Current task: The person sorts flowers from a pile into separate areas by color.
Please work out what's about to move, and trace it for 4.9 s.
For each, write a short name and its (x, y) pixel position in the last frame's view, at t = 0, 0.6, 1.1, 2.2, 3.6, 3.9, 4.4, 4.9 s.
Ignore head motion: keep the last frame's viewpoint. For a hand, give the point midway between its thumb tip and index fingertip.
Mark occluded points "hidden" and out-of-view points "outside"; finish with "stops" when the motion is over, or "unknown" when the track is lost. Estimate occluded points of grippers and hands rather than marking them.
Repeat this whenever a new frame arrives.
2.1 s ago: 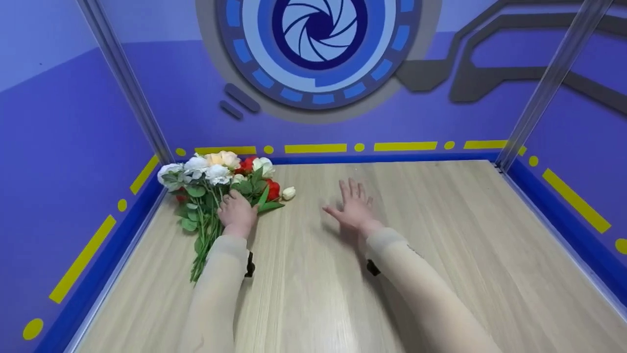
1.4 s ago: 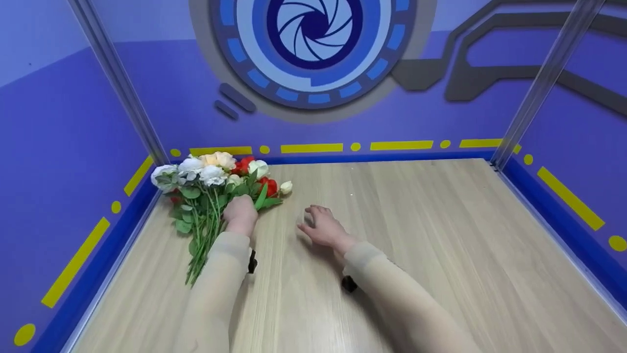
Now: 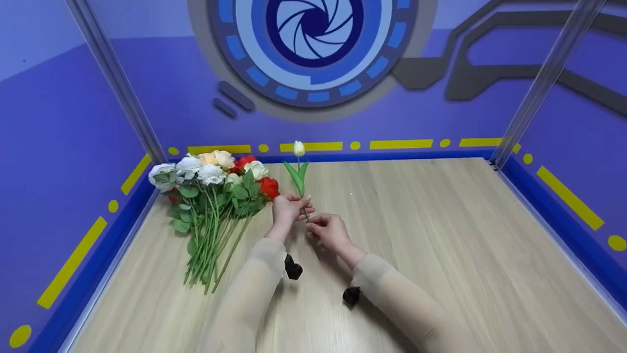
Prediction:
white tulip: (301, 184) (341, 184) (398, 176) (474, 188) (479, 199) stops
red carnation: (249, 218) (249, 218) (248, 213) (261, 216) (289, 213) (301, 212) (316, 216) (320, 209)
left hand: (312, 202) (275, 214) (252, 225) (268, 221) (294, 209) (306, 210) (321, 213) (311, 213)
right hand: (311, 229) (355, 225) (409, 213) (486, 219) (456, 201) (394, 207) (327, 247) (330, 245)

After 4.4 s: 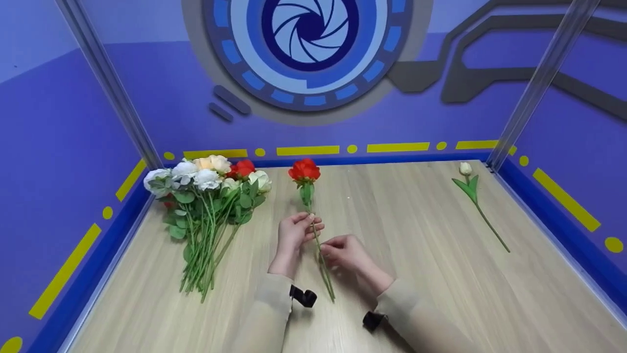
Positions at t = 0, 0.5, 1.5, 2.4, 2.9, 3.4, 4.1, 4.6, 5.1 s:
red carnation: (313, 222) (317, 216) (408, 190) (446, 209) stops
white rose with leaves: (240, 220) (240, 220) (239, 221) (255, 222) (257, 222) (260, 216) (271, 204) (295, 201) (311, 204)
left hand: (319, 218) (308, 217) (242, 232) (254, 249) (261, 245) (264, 232) (279, 219) (304, 218) (321, 221)
right hand: (325, 251) (328, 250) (416, 216) (453, 227) (456, 228) (458, 229) (410, 213) (344, 239) (321, 258)

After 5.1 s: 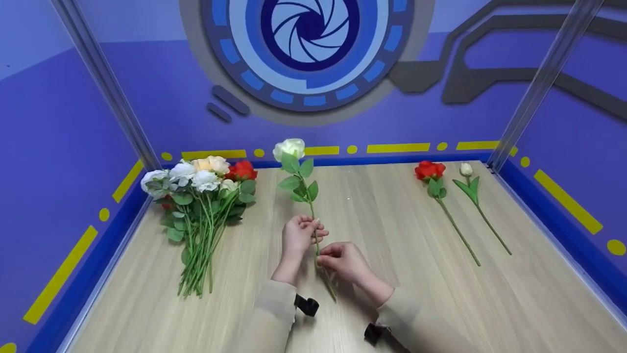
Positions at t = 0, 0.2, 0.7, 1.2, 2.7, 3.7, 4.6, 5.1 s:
white rose with leaves: (312, 211) (314, 211) (329, 203) (364, 193) (408, 207) stops
white double-bloom flower sprig: (211, 216) (211, 216) (211, 216) (211, 216) (213, 216) (224, 217) (238, 212) (267, 206)
left hand: (321, 224) (324, 224) (308, 218) (256, 215) (217, 234) (231, 231) (247, 222) (277, 219)
right hand: (321, 261) (323, 261) (336, 249) (369, 232) (412, 241) (415, 242) (422, 241) (398, 229)

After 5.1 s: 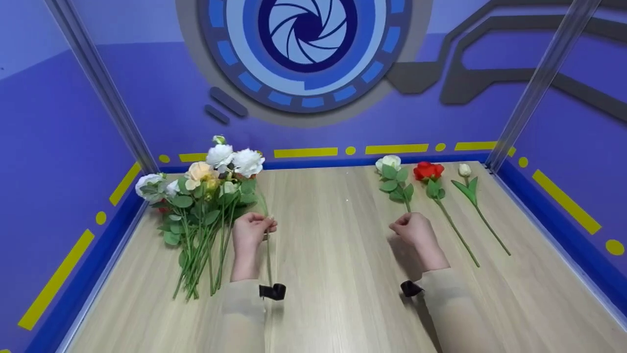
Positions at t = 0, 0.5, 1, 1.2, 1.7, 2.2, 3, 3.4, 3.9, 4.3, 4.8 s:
white double-bloom flower sprig: (265, 209) (298, 211) (312, 214) (316, 215) (327, 207) (356, 198) (375, 208) stops
cream rose with bare stem: (224, 208) (224, 208) (224, 208) (224, 208) (224, 208) (224, 208) (224, 208) (226, 216) (232, 216) (237, 216) (242, 211)
left hand: (275, 221) (309, 223) (324, 227) (327, 229) (320, 224) (255, 218) (229, 241) (233, 246) (242, 235) (243, 231) (250, 226)
right hand: (397, 231) (340, 248) (324, 260) (326, 262) (337, 252) (366, 238) (381, 240) stops

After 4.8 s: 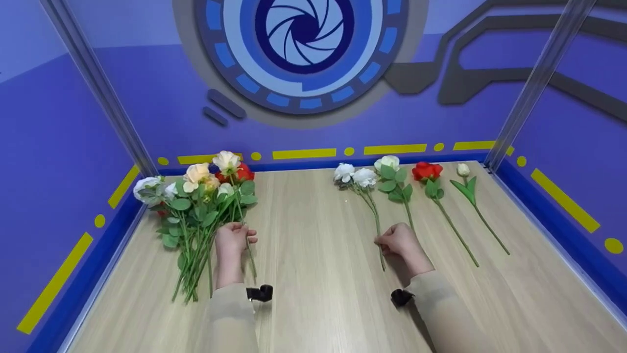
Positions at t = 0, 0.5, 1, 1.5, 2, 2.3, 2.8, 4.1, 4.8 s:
cream rose with bare stem: (240, 213) (264, 204) (296, 199) (314, 203) (331, 213) (335, 222) stops
red rose with leaves: (233, 217) (233, 217) (233, 217) (233, 217) (233, 217) (233, 217) (238, 220) (269, 203) (311, 202)
left hand: (249, 228) (274, 221) (307, 221) (323, 225) (259, 222) (239, 231) (243, 239) (280, 224) (323, 227)
right hand: (381, 245) (368, 240) (340, 248) (327, 257) (341, 255) (344, 258) (344, 259) (344, 259) (328, 251)

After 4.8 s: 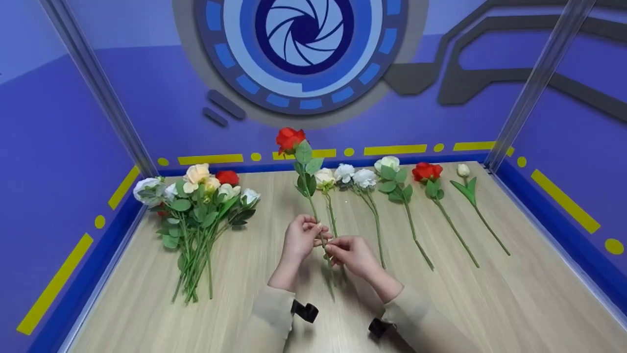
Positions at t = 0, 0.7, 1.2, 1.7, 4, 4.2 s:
red rose with leaves: (312, 203) (350, 183) (401, 178) (440, 182) hidden (453, 210)
left hand: (323, 227) (284, 221) (218, 236) (213, 248) (210, 231) (212, 228)
right hand: (328, 252) (362, 229) (410, 216) (443, 220) unknown

